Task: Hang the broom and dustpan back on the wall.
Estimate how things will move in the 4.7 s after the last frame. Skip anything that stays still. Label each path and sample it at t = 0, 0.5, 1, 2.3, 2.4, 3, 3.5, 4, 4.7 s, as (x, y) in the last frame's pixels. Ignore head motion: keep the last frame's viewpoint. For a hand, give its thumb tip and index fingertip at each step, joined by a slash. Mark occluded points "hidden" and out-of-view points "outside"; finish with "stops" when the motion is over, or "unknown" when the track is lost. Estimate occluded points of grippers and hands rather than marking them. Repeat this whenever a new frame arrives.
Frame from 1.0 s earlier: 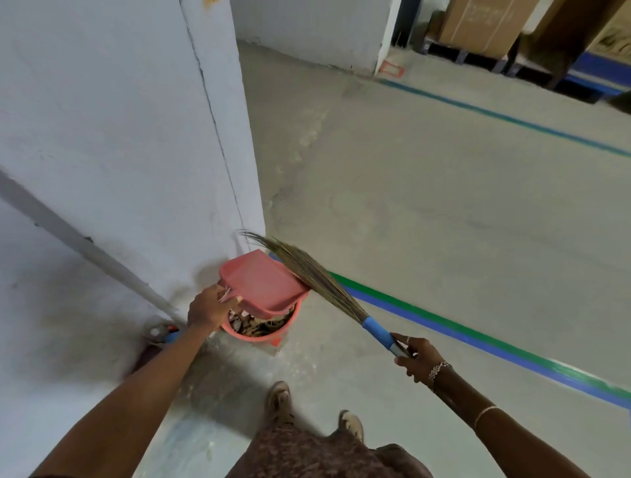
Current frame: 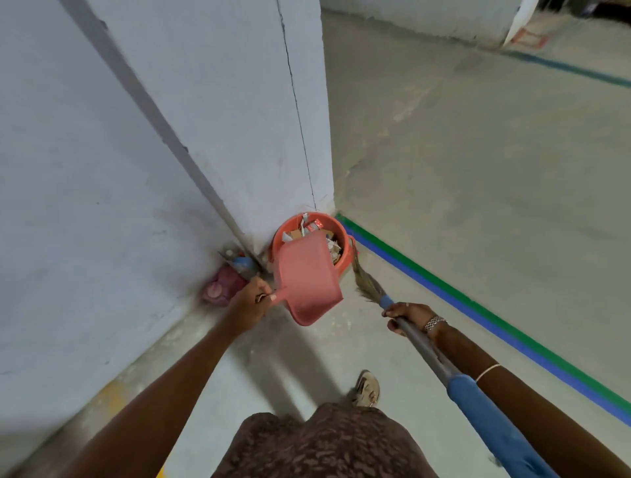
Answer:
pink plastic dustpan: (307, 279) (270, 362) (228, 461) outside outside outside outside outside outside
grass broom with blue grip: (419, 340) (363, 327) (363, 395) outside outside outside outside outside outside
left hand: (274, 296)/(264, 297) (248, 333)/(237, 337) (215, 408)/(200, 406) outside outside outside outside outside outside
right hand: (389, 319)/(387, 320) (363, 342)/(350, 344) (329, 421)/(336, 415) outside outside outside outside outside outside

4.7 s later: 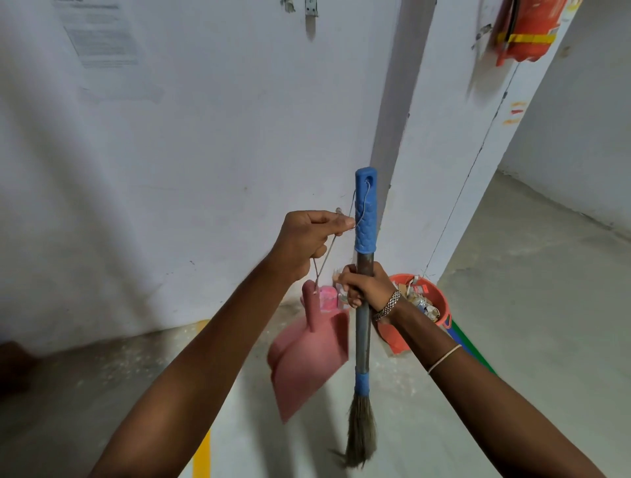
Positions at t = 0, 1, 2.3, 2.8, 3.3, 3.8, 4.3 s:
pink plastic dustpan: (309, 357) (320, 243) (270, 71) (266, 28) (281, 10) (272, 15) (255, 13)
grass broom with blue grip: (363, 320) (358, 221) (289, 61) (299, 3) outside outside outside
left hand: (348, 220)/(348, 224) (333, 133)/(332, 137) outside outside outside outside outside
right hand: (332, 278)/(346, 287) (346, 142)/(341, 166) outside outside outside outside outside

